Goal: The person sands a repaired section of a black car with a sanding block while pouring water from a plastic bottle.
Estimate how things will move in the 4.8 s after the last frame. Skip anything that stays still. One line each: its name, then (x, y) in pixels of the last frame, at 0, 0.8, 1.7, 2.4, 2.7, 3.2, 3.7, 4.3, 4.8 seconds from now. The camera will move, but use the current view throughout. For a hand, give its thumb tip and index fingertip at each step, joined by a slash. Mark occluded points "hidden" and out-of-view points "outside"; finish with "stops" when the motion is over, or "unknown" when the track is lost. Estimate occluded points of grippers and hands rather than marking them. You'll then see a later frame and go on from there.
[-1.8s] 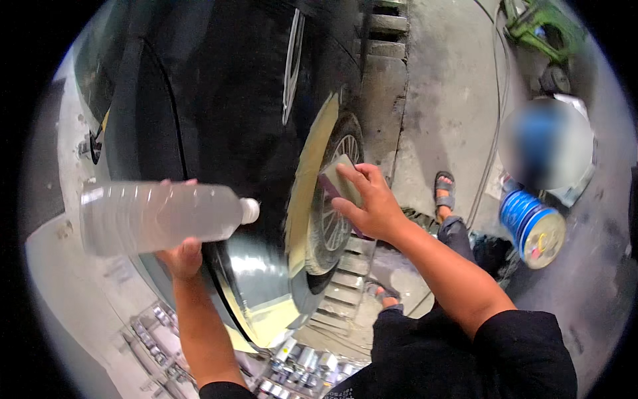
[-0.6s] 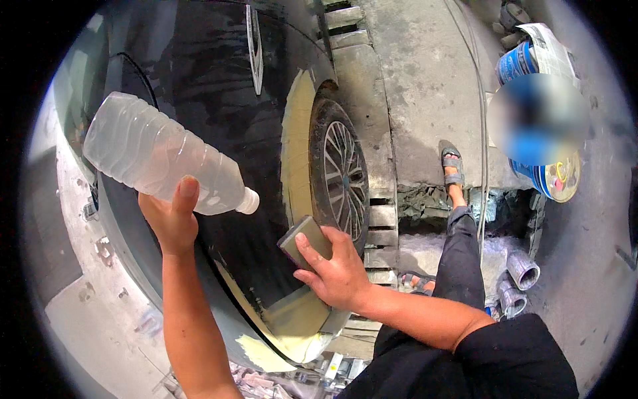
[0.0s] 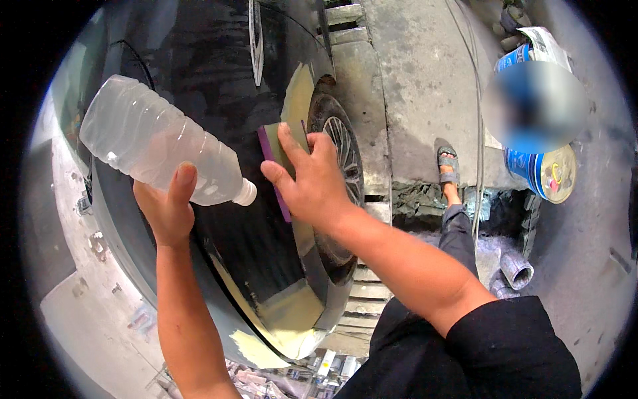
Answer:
clear plastic water bottle: (162, 144) (155, 157) (152, 161) (150, 170) (148, 173) (146, 173) (146, 176) (144, 188) (135, 193)
purple sanding block with sandpaper: (289, 168) (291, 163) (296, 131) (289, 205) (285, 181) (290, 240) (296, 256) (287, 167) (294, 105)
left hand: (187, 168)/(175, 141) (175, 175)/(158, 147) (176, 179)/(152, 149) (173, 183)/(147, 151) (171, 191)/(142, 155) (164, 192)/(137, 154) (160, 189)/(132, 155) (159, 203)/(130, 168) (155, 212)/(127, 167)
right hand: (272, 175)/(285, 134) (280, 174)/(285, 131) (284, 122)/(302, 95) (274, 212)/(282, 166) (278, 194)/(280, 148) (291, 264)/(272, 236) (297, 279)/(279, 257) (276, 182)/(280, 139) (283, 102)/(295, 76)

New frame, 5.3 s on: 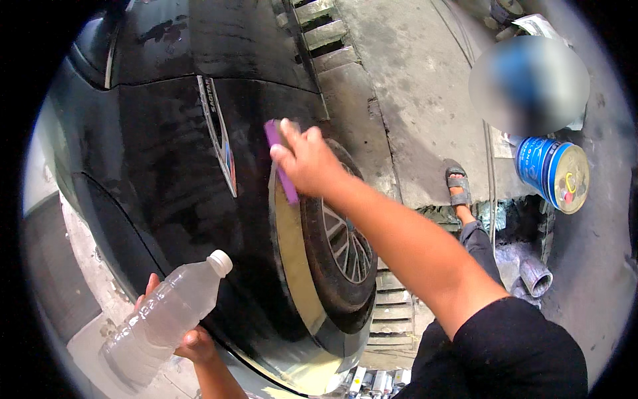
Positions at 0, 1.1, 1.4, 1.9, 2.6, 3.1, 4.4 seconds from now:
clear plastic water bottle: (164, 320) (176, 316) (175, 313) (178, 316) (180, 315) (182, 311) (178, 315)
purple sanding block with sandpaper: (287, 160) (282, 206) (288, 168) (285, 197) (287, 195) (291, 176) (292, 175)
left hand: (191, 339)/(139, 290) (204, 332)/(149, 292) (209, 329)/(150, 293) (202, 335)/(147, 296) (207, 325)/(153, 298) (208, 335)/(150, 295) (213, 333)/(160, 292)
right hand: (274, 152)/(287, 121) (274, 199)/(280, 160) (278, 165)/(285, 134) (276, 212)/(271, 170) (277, 213)/(273, 172) (281, 185)/(280, 146) (278, 172)/(287, 136)

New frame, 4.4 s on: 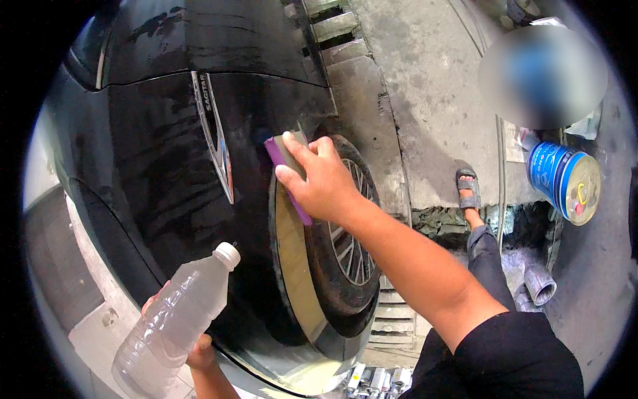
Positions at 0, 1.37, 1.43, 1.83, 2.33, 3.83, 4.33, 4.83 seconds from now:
clear plastic water bottle: (174, 321) (174, 316) (174, 319) (176, 319) (170, 337) (158, 277) stops
purple sanding block with sandpaper: (294, 177) (299, 146) (294, 165) (301, 149) (292, 194) (301, 305) (302, 306) (304, 310)
left hand: (209, 342)/(157, 296) (203, 338)/(147, 299) (202, 341)/(146, 301) (213, 348)/(152, 299) (179, 339)/(151, 308) (157, 299)/(151, 257) (156, 297)/(151, 257) (155, 299)/(153, 261)
right hand: (280, 173)/(290, 134) (288, 140)/(301, 114) (283, 162)/(294, 129) (289, 150)/(298, 118) (284, 212)/(281, 168) (294, 320)/(287, 299) (298, 327)/(294, 303) (293, 324)/(292, 297)

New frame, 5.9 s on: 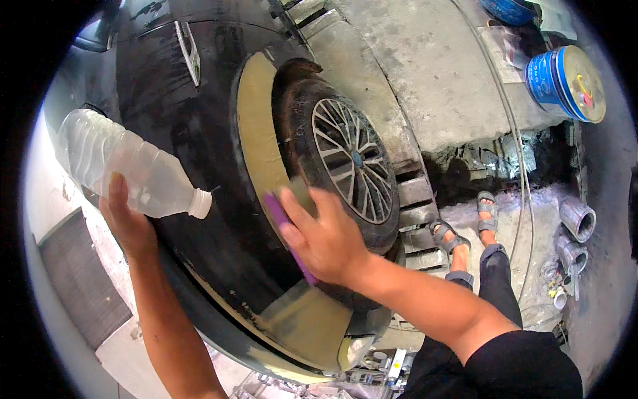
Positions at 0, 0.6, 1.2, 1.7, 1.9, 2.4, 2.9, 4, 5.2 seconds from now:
clear plastic water bottle: (132, 166) (145, 219) (149, 213) (149, 214) (147, 218) (148, 216) (151, 209) stops
purple sanding block with sandpaper: (298, 228) (317, 263) (278, 196) (282, 184) (320, 255) (300, 219) (294, 188) (315, 242) (316, 217)
left hand: (111, 177)/(124, 157) (140, 225)/(143, 199) (139, 235)/(139, 198) (137, 235)/(142, 202) (138, 239)/(141, 205) (143, 236)/(141, 206) (142, 231)/(147, 198) (143, 237)/(144, 203) (137, 235)/(142, 203)
right hand: (290, 232)/(289, 196) (303, 266)/(298, 232) (271, 222)/(260, 180) (279, 204)/(272, 169) (303, 261)/(296, 229) (289, 234)/(285, 195) (286, 207)/(285, 168) (304, 251)/(309, 214) (306, 241)/(302, 202)

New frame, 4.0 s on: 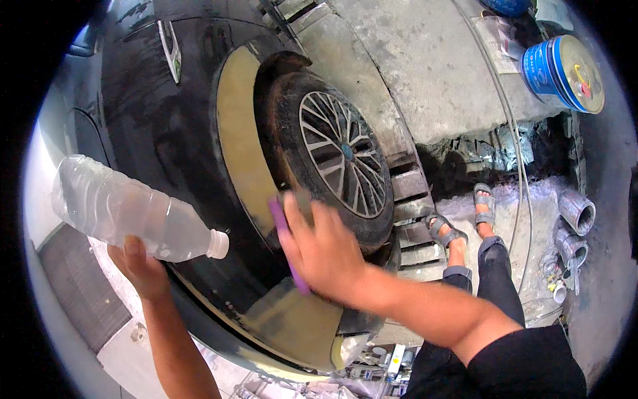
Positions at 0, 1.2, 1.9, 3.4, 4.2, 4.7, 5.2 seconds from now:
clear plastic water bottle: (134, 211) (134, 213) (135, 213) (132, 214) (126, 222) (126, 227) (125, 230)
purple sanding block with sandpaper: (299, 239) (299, 214) (274, 208) (246, 170) (245, 156) (240, 140) (259, 173)
left hand: (126, 239)/(129, 205) (120, 238)/(127, 205) (126, 236)/(128, 208) (124, 240)/(128, 206) (127, 247)/(117, 210) (128, 249)/(114, 220) (130, 252)/(113, 222)
right hand: (288, 249)/(293, 211) (291, 238)/(284, 199) (270, 225)/(266, 184) (241, 174)/(244, 136) (239, 155)/(244, 121) (237, 144)/(242, 116) (247, 162)/(253, 136)

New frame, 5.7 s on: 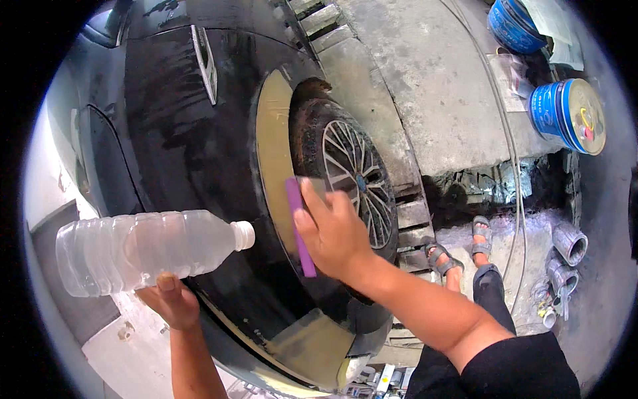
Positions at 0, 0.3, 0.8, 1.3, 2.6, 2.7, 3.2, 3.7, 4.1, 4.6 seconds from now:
clear plastic water bottle: (150, 250) (151, 246) (150, 248) (151, 249) (149, 243) (151, 237) (152, 235) (152, 244) (152, 240) (154, 237)
purple sanding block with sandpaper: (308, 224) (284, 170) (316, 234) (325, 269) (341, 270) (324, 221) (303, 191) (293, 216) (295, 190) (304, 222)
left hand: (159, 277)/(134, 237) (159, 275)/(139, 235) (161, 274)/(135, 236) (161, 273)/(137, 234) (144, 268)/(134, 229) (142, 263)/(135, 225) (147, 259)/(139, 222) (154, 268)/(140, 233) (156, 268)/(139, 229) (161, 261)/(146, 224)
right hand: (294, 204)/(301, 172) (277, 158)/(286, 133) (300, 213)/(308, 182) (310, 261)/(312, 224) (332, 285)/(323, 260) (320, 248)/(312, 218) (298, 220)/(296, 184) (286, 230)/(283, 193) (284, 200)/(287, 166) (295, 225)/(296, 190)

